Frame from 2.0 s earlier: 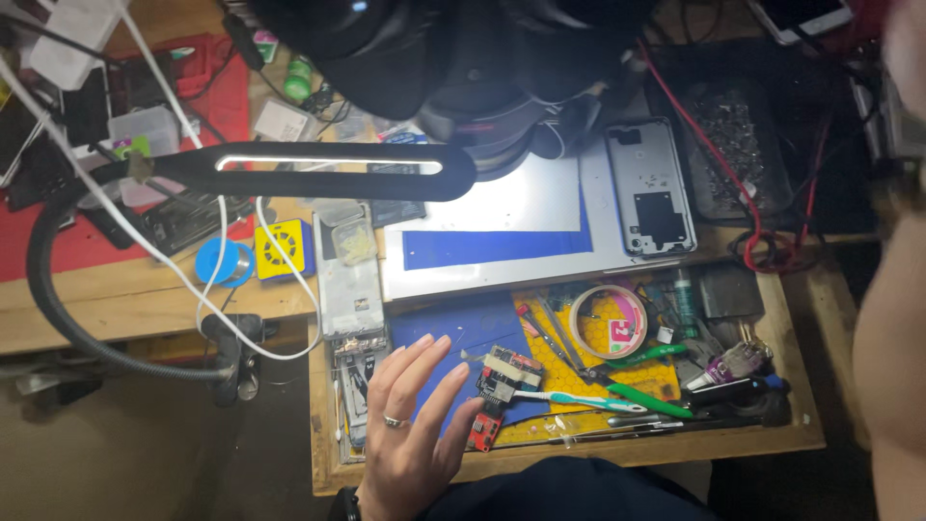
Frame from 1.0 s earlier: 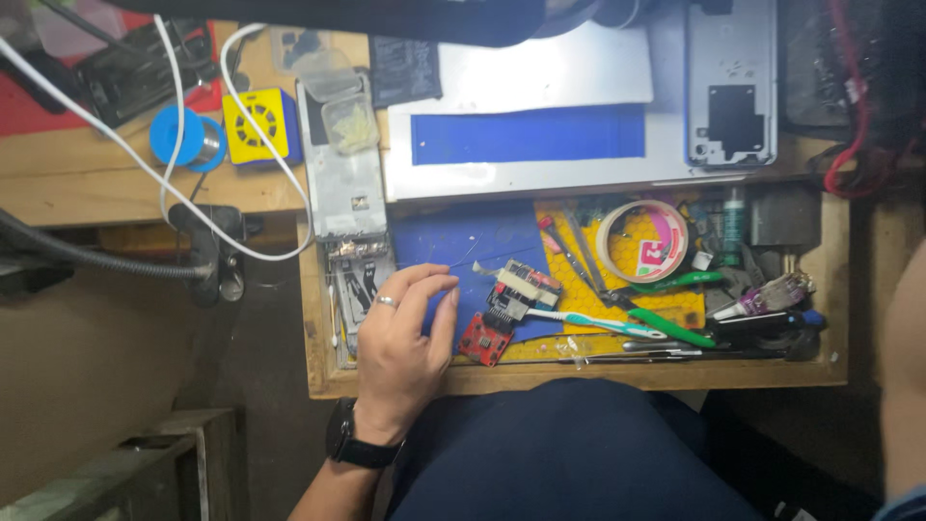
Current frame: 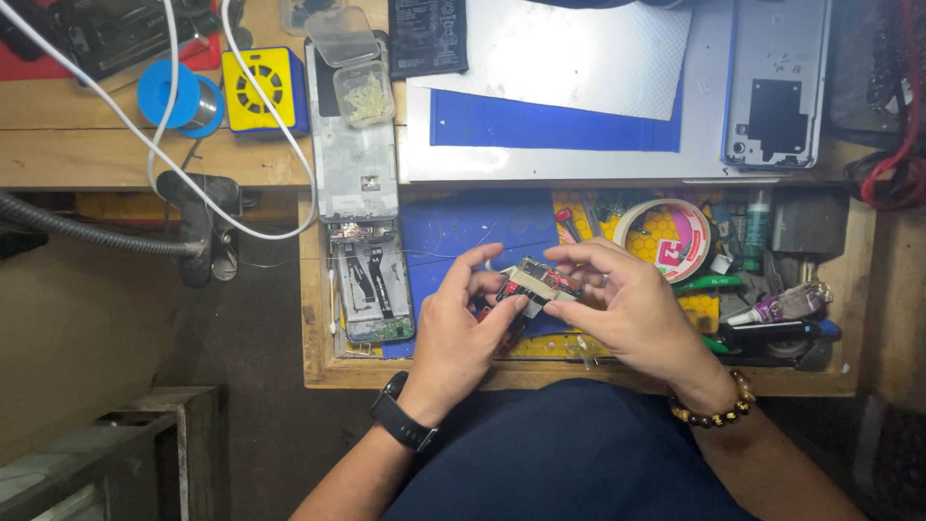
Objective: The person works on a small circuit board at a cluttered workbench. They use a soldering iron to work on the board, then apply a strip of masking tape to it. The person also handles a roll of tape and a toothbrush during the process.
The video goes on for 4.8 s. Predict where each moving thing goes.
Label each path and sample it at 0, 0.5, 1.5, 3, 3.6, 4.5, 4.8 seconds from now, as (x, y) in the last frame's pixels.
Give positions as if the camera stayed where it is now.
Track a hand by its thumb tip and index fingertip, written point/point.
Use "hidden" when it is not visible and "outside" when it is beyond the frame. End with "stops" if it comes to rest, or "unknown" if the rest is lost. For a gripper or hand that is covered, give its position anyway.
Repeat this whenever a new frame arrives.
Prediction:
left hand: (520, 299)/(500, 248) (524, 310)/(513, 262) (514, 293)/(516, 296) (516, 292)/(516, 296) (525, 304)/(521, 301) (496, 290)/(500, 281) (508, 311)/(507, 288)

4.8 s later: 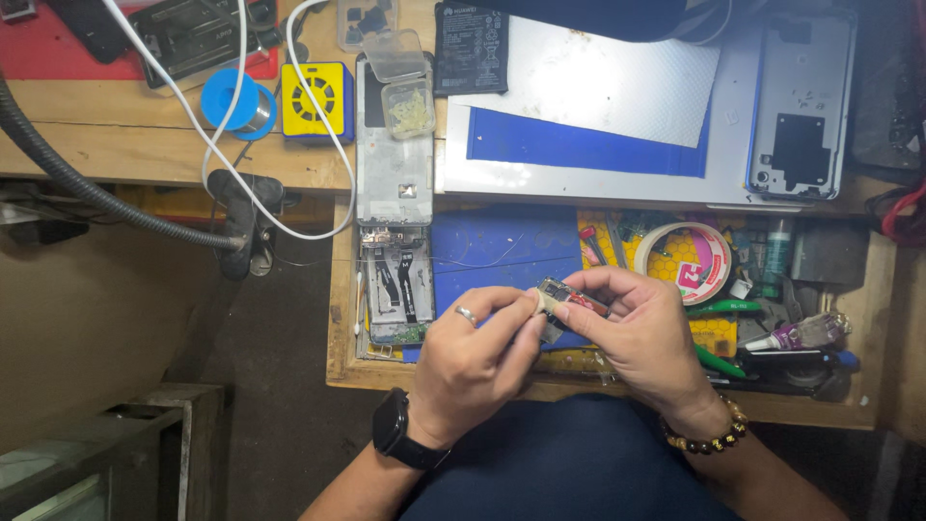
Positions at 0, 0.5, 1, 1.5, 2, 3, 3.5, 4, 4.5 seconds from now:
red and black circuit board assembly with masking tape: (551, 317) (548, 320) (540, 326) (547, 314) (549, 314) (544, 335) (547, 327) (546, 314) (542, 309)
left hand: (535, 321)/(536, 299) (527, 302)/(530, 298) (531, 301)/(524, 301) (537, 305)/(523, 295) (542, 310)/(527, 295) (528, 303)/(534, 309) (540, 316)/(542, 312) (539, 303)/(536, 303) (536, 296)/(540, 294)
right hand: (565, 307)/(560, 284) (565, 307)/(559, 283) (559, 312)/(552, 288) (559, 310)/(549, 286) (559, 310)/(554, 288) (566, 316)/(555, 286) (562, 316)/(553, 287) (561, 307)/(557, 271) (576, 298)/(563, 262)

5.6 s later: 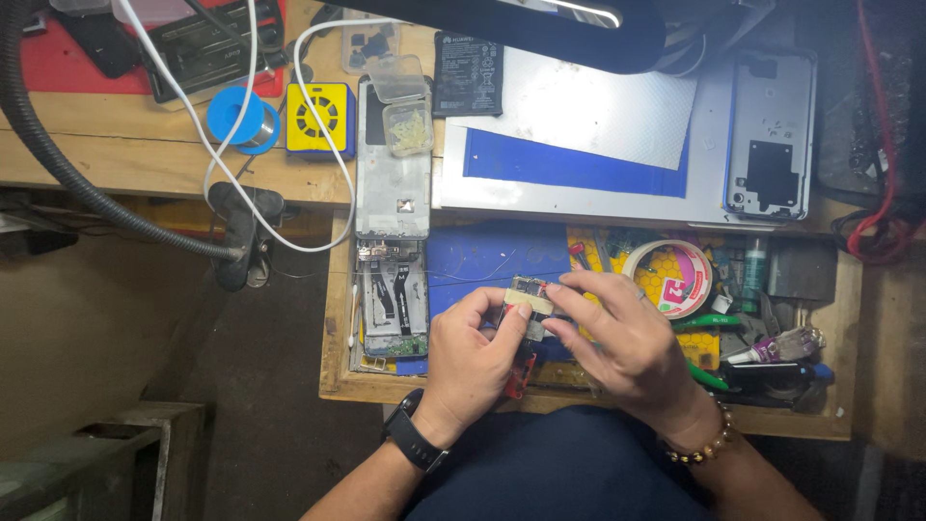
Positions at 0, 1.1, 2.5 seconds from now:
red and black circuit board assembly with masking tape: (530, 317) (541, 317) (559, 332)
left hand: (525, 305)/(526, 304) (539, 318)/(540, 311) (550, 344)/(549, 334)
right hand: (549, 326)/(554, 287) (573, 304)/(559, 282) (575, 330)/(570, 313)

